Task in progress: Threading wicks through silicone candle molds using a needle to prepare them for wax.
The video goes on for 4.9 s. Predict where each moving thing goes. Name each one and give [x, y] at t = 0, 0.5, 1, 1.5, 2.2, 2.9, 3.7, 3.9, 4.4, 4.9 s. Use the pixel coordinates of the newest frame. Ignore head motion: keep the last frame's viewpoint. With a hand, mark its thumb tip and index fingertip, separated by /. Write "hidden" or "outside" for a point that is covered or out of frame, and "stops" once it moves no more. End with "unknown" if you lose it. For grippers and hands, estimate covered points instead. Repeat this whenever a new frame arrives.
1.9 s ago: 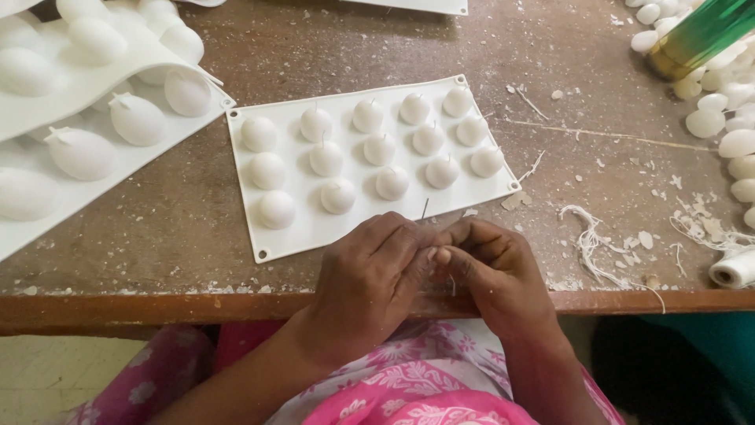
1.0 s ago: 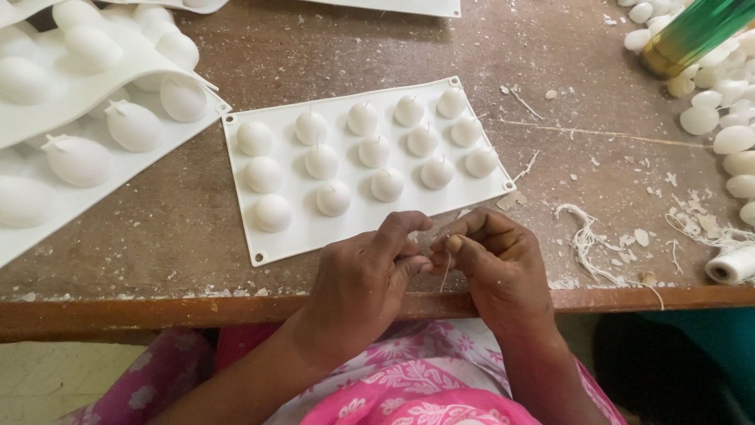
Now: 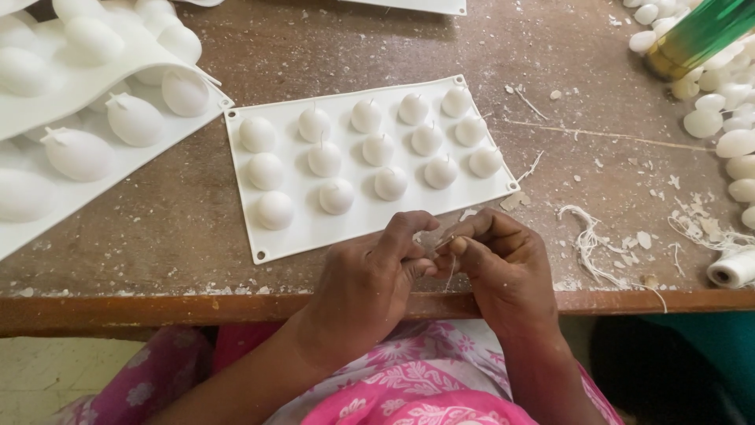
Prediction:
white silicone mold with 15 domes: [372, 165] [372, 165] [372, 165] [372, 165] [377, 154] [387, 158] [382, 143] stops
long metal needle: [439, 244] [437, 241] [436, 242] [442, 238] [451, 219] [364, 147] [323, 121] [328, 112] [323, 112] [322, 121]
short white wick: [452, 268] [450, 264] [449, 261] [450, 254] [486, 200] [428, 105] [395, 116] [397, 96] [392, 95] [381, 115]
left hand: [422, 264]/[429, 222] [424, 263]/[425, 221] [426, 265]/[426, 220] [429, 264]/[424, 219] [288, 171]/[263, 183] [270, 176]/[234, 146] [282, 156]/[265, 148] [280, 155]/[263, 144] [281, 153]/[276, 142] [281, 149]/[274, 139]
right hand: [458, 242]/[455, 239] [459, 240]/[451, 236] [459, 239]/[449, 233] [477, 221]/[468, 218] [474, 210]/[464, 204] [404, 120]/[409, 124] [359, 111]/[363, 108] [367, 90]/[372, 95] [364, 92]/[366, 98] [355, 109]/[360, 110]

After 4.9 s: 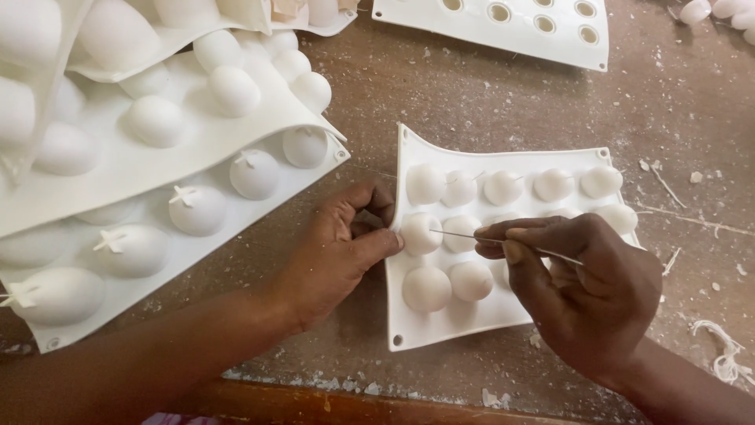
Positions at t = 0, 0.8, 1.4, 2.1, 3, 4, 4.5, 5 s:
white silicone mold with 15 domes: [507, 240] [508, 238] [509, 235] [514, 235] [492, 247] [480, 240] stops
long metal needle: [470, 236] [456, 229] [470, 212] [440, 222] [412, 241] [320, 245] [291, 253] [282, 257]
short white wick: [554, 254] [522, 226] [552, 199] [527, 226] [447, 232] [389, 252] [365, 258] [360, 259]
left hand: [404, 242]/[398, 230] [417, 245]/[407, 236] [402, 221]/[406, 205] [405, 247]/[430, 222] [348, 234]/[372, 212] [289, 246]/[286, 237] [247, 251]/[253, 239] [227, 261]/[238, 246]
right hand: [517, 235]/[523, 237] [491, 228]/[493, 234] [522, 200]/[522, 211] [497, 225]/[502, 233] [514, 347]/[507, 339] [526, 356]/[497, 317] stops

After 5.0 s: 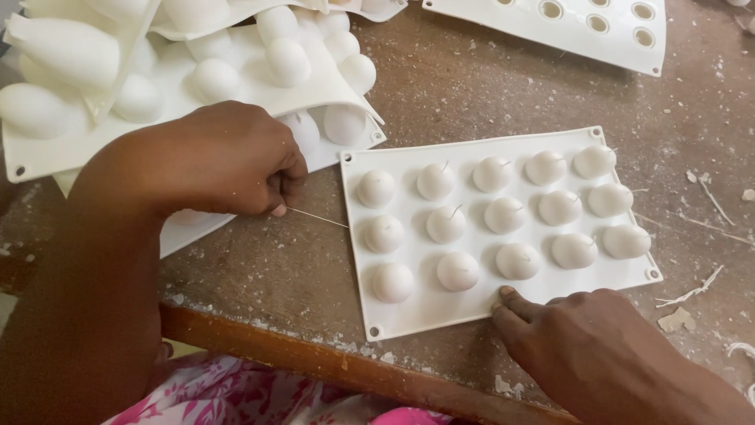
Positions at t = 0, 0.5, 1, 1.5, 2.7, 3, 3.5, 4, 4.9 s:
white silicone mold with 15 domes: [501, 227] [504, 227] [503, 227] [507, 227] [492, 226] [495, 223] [493, 226] [492, 223] [481, 227]
long metal needle: [316, 217] [315, 219] [317, 215] [317, 229] [315, 245] [312, 246] [262, 246] [260, 238] [476, 320]
left hand: [268, 212]/[279, 201] [257, 200]/[266, 202] [263, 197]/[277, 196] [243, 225]/[274, 222] [266, 255]/[276, 240] [267, 257]/[273, 242] [214, 270]/[212, 267] [222, 259]/[202, 258] outside/[607, 409]
right hand: [536, 344]/[519, 311] [524, 338]/[521, 316] [520, 335]/[527, 320] [515, 330]/[524, 328] [394, 232]/[392, 216] [393, 226]/[407, 228] [390, 224]/[407, 227] [415, 215]/[406, 207] outside/[631, 420]

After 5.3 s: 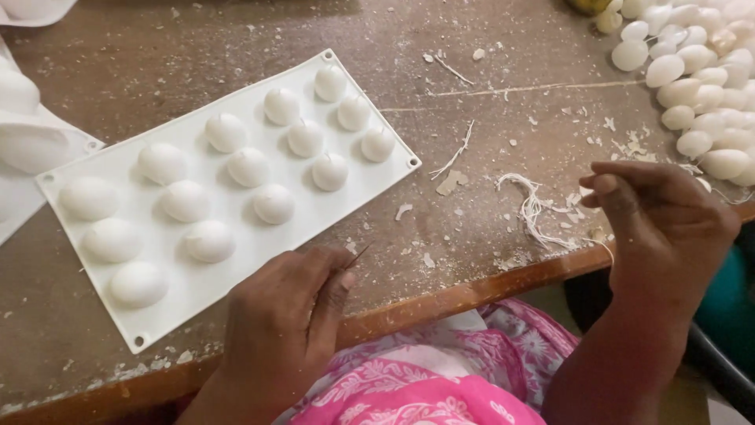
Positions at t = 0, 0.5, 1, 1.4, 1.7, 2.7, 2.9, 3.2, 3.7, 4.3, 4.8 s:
long metal needle: [354, 259] [371, 279] [369, 279] [352, 260] [332, 241] [403, 179] [404, 175] [392, 182] [416, 243] [343, 248] [335, 253]
short white wick: hidden hidden hidden [510, 184] [441, 210] [450, 206] [447, 209] [442, 204] [449, 288] [389, 310] [391, 310]
bundle of white wick strings: [532, 210] [532, 204] [538, 200] [547, 208] [495, 225] [487, 212] [486, 216] [493, 201] [521, 200] stops
left hand: [349, 278]/[344, 267] [356, 292]/[357, 275] [358, 291]/[359, 278] [350, 282]/[349, 252] [330, 287]/[344, 264] [418, 208]/[414, 202] [419, 211]/[415, 204] [405, 209]/[401, 207] [431, 285]/[426, 276] [365, 280]/[354, 284] [358, 271]/[342, 295]
right hand: [600, 167]/[604, 166] [565, 211]/[561, 194] [559, 188]/[561, 179] [523, 192]/[534, 181] [451, 220]/[469, 189] [517, 175]/[517, 159] [491, 187]/[488, 174] [494, 183]/[499, 174] [470, 283]/[462, 240] [386, 280]/[380, 261] [377, 278]/[377, 266]

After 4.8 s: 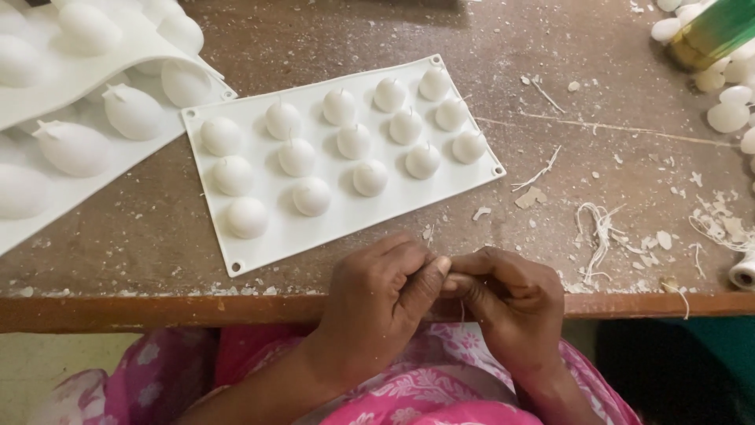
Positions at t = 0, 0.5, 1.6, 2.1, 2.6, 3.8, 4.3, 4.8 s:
long metal needle: [426, 240] [427, 238] [449, 246] [451, 248] [451, 251] [448, 251] [448, 249] hidden
short white wick: [462, 307] [477, 304] [484, 277] [470, 274] [469, 277] [467, 274] [463, 272] [467, 286]
left hand: [446, 260]/[422, 280] [448, 278]/[449, 256] [438, 281]/[438, 273] [434, 281]/[437, 278] [435, 285]/[440, 275] [435, 282]/[436, 277] [447, 280]/[437, 259] [453, 247]/[449, 231]
right hand: [449, 276]/[450, 265] [470, 268]/[461, 265] [490, 234]/[489, 227] [476, 241]/[473, 235] [475, 243]/[472, 240] [475, 240]/[471, 237] [474, 241]/[465, 233] [469, 243]/[461, 237]

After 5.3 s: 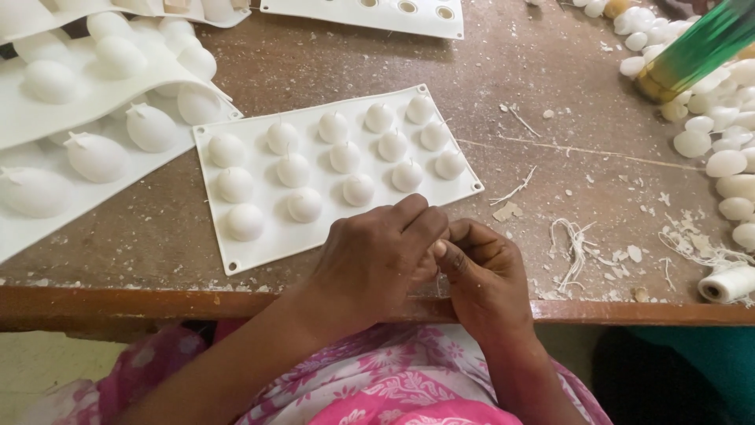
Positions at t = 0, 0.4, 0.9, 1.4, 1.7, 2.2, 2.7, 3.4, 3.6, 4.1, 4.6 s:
long metal needle: hidden hidden [416, 255] [392, 300] [406, 282] [397, 281] [403, 265] [405, 199] [427, 217] [418, 205] [417, 223]
short white wick: [438, 279] [431, 272] [432, 269] [429, 238] [427, 241] [457, 257] [461, 257] [453, 274] [447, 263] [433, 257] [427, 261]
left hand: [434, 260]/[432, 229] [430, 247]/[420, 226] [423, 231]/[414, 224] [419, 232]/[418, 217] [424, 230]/[411, 227] [379, 271]/[378, 268] [378, 262]/[381, 251] [403, 212]/[395, 204] [408, 242]/[418, 219] [406, 231]/[409, 209] [412, 241]/[409, 219]
right hand: [441, 246]/[434, 243] [434, 249]/[429, 244] [435, 246]/[429, 245] [436, 243]/[437, 242] [429, 246]/[433, 250] [466, 225]/[472, 223] [468, 225]/[472, 223] [461, 233]/[456, 227] [460, 229]/[455, 224] [443, 233]/[438, 233] [428, 242]/[423, 242]

